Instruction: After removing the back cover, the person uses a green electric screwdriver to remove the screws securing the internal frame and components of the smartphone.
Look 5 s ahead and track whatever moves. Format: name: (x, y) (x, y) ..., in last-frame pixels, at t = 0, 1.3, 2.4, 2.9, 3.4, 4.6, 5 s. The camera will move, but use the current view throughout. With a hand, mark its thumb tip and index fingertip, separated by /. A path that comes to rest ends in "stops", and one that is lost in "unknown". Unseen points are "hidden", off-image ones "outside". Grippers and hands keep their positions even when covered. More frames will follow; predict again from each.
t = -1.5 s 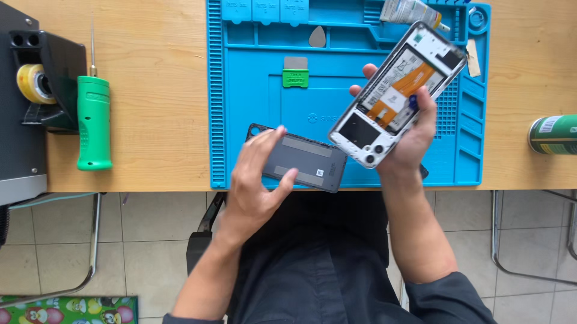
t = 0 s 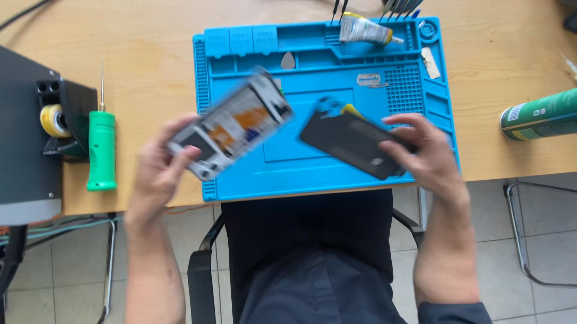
opened smartphone: (231, 124) (299, 151) stops
dark gray phone back cover: (355, 139) (234, 104) (245, 112) (233, 119) (233, 119) (237, 114) (209, 111)
green spray can: (542, 117) outside outside hidden hidden (546, 67) (546, 67)
green electric screwdriver: (102, 150) (102, 150) (102, 150) (102, 150) (108, 148) (405, 208) (409, 180)
left hand: (199, 153)/(196, 119) (213, 147)/(200, 144) (218, 148)/(208, 137) (145, 163)/(122, 151) (117, 169)/(83, 153) (246, 143)/(230, 114) (275, 154)/(268, 139)
right hand: (382, 152)/(383, 125) (557, 110)/outside outside unknown

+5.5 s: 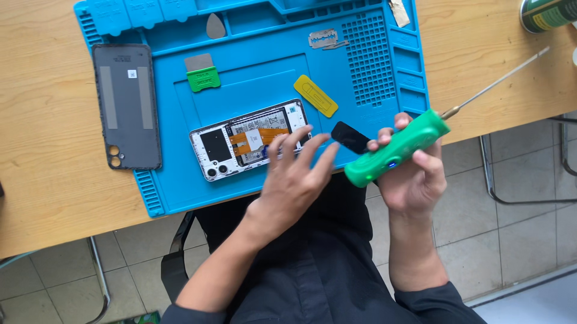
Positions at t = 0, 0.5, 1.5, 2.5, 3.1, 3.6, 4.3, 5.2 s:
green electric screwdriver: (397, 148) (378, 162) (368, 153) (413, 126) (408, 153) (193, 276) (299, 235) (398, 150)
orange charging cable: outside outside outside outside (8, 292) (94, 268) (116, 282) (156, 250)
left hand: (328, 169)/(337, 152) (285, 159)/(285, 140) (254, 170)/(233, 138) (65, 270)/(68, 263) (141, 215)/(149, 221) (87, 286)/(98, 287) (269, 233)/(285, 228) (330, 208)/(328, 202)
right hand: (420, 154)/(431, 112) (366, 193)/(435, 109) (392, 138)/(371, 102) (440, 107)/(418, 80) (412, 149)/(408, 138) (198, 306)/(173, 303) (259, 266)/(261, 266) (446, 140)/(428, 123)

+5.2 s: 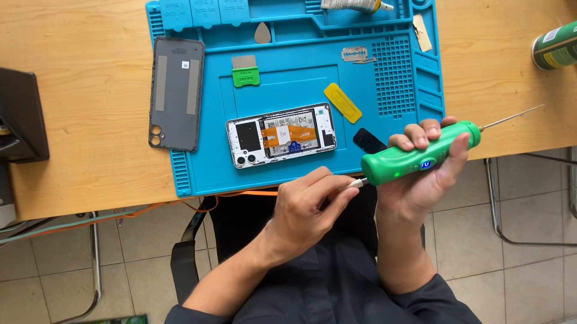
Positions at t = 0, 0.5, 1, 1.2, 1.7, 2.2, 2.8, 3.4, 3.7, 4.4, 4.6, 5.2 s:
opened smartphone: (281, 135) (281, 135) (281, 135) (281, 135) (281, 135) (281, 135) (278, 140) (279, 148) (275, 152) stops
green electric screwdriver: (420, 153) (416, 155) (411, 156) (409, 156) (401, 155) (409, 173) (392, 176) (383, 183) (383, 160) (380, 157) (379, 156) (375, 155)
orange charging cable: (216, 194) (213, 193) (233, 196) (233, 200) (232, 197) (233, 208) (258, 225) (251, 226) (255, 214) (263, 195) stops
left hand: (356, 194)/(355, 188) (355, 195)/(351, 193) (357, 192)/(358, 192) (354, 188)/(357, 188) (358, 191)/(358, 198) (272, 180)/(254, 134) (245, 172)/(239, 120) (261, 180)/(236, 133) (254, 180)/(231, 134) stops
right hand: (467, 143)/(451, 129) (450, 146)/(446, 128) (433, 148)/(437, 128) (434, 148)/(438, 129) (420, 146)/(422, 124) (427, 177)/(400, 152) (376, 199)/(389, 170) (366, 205)/(379, 179) (369, 184)/(385, 155) (365, 180)/(381, 151) (365, 178)/(382, 150) (361, 175)/(376, 149)

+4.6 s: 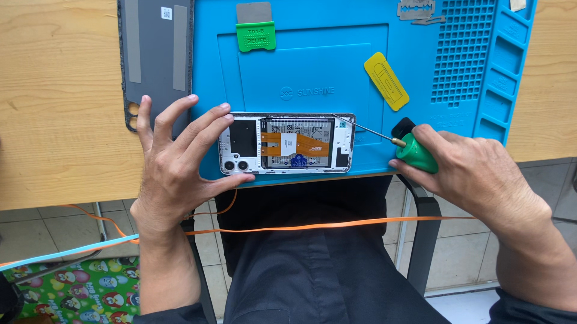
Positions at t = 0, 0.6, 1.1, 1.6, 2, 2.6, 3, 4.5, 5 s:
green electric screwdriver: (417, 153) (414, 152) (408, 150) (401, 150) (391, 148) (392, 178) (375, 204) (404, 152) (399, 151)
orange charging cable: (279, 229) (278, 227) (278, 226) (276, 223) (268, 219) (269, 230) (282, 235) (269, 225) (269, 224)
left hand: (257, 178)/(230, 120) (258, 180)/(230, 120) (258, 181)/(231, 120) (258, 182)/(230, 120) (258, 181)/(231, 121) (316, 183)/(309, 157) (286, 187)/(287, 189) (216, 141)/(212, 142) (218, 140)/(215, 141)
right hand: (395, 178)/(422, 146) (391, 175)/(415, 144) (386, 172)/(409, 140) (380, 170)/(406, 143) (369, 167)/(394, 140) (367, 206)/(378, 168) (355, 226)/(363, 192) (382, 175)/(402, 141) (377, 171)/(401, 142)

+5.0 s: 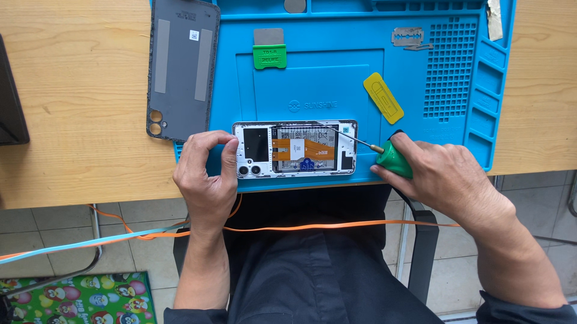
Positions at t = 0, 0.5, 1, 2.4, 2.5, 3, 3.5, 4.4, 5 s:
green electric screwdriver: (396, 160) (390, 156) (386, 152) (416, 165) (414, 154) (403, 155) (390, 157) (381, 151) (376, 151)
orange charging cable: (275, 229) (273, 226) (273, 222) (282, 228) (282, 222) (280, 233) (275, 220) (268, 217) (266, 215)
left hand: (235, 145)/(231, 145) (237, 144)/(233, 145) (237, 144)/(233, 145) (302, 159)/(302, 139) (307, 150)/(311, 125) (270, 116)/(268, 113) (209, 148)/(210, 147) (216, 149)/(213, 142) (218, 148)/(214, 141)
right hand: (376, 179)/(398, 152) (371, 176)/(393, 150) (367, 172)/(387, 146) (395, 193)/(407, 158) (393, 183)/(403, 149) (383, 177)/(403, 150) (372, 178)/(392, 151) (363, 176)/(383, 147) (359, 175)/(377, 144)

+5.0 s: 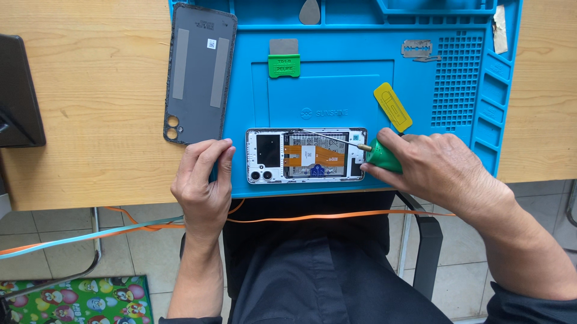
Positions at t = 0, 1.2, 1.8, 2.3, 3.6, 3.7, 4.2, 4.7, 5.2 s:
green electric screwdriver: (384, 157) (375, 157) (386, 160) (380, 161) (364, 171) (365, 169) (382, 182) (422, 186) (404, 165)
orange charging cable: (275, 219) (269, 216) (275, 224) (272, 221) (269, 231) (268, 231) (271, 230) (287, 246) (281, 231)
left hand: (232, 152)/(228, 145) (295, 156)/(292, 135) (232, 129)/(232, 128) (252, 140)/(252, 137) (254, 141)/(254, 135) (257, 142)/(257, 135) (298, 165)/(295, 157) (228, 150)/(234, 152) (258, 147)/(254, 145)
right hand: (368, 181)/(386, 150) (360, 182)/(373, 148) (369, 185)/(388, 156) (363, 180)/(383, 153) (349, 192)/(370, 163) (350, 192)/(371, 159) (363, 210)/(381, 176) (400, 211)/(414, 173) (385, 187)/(401, 156)

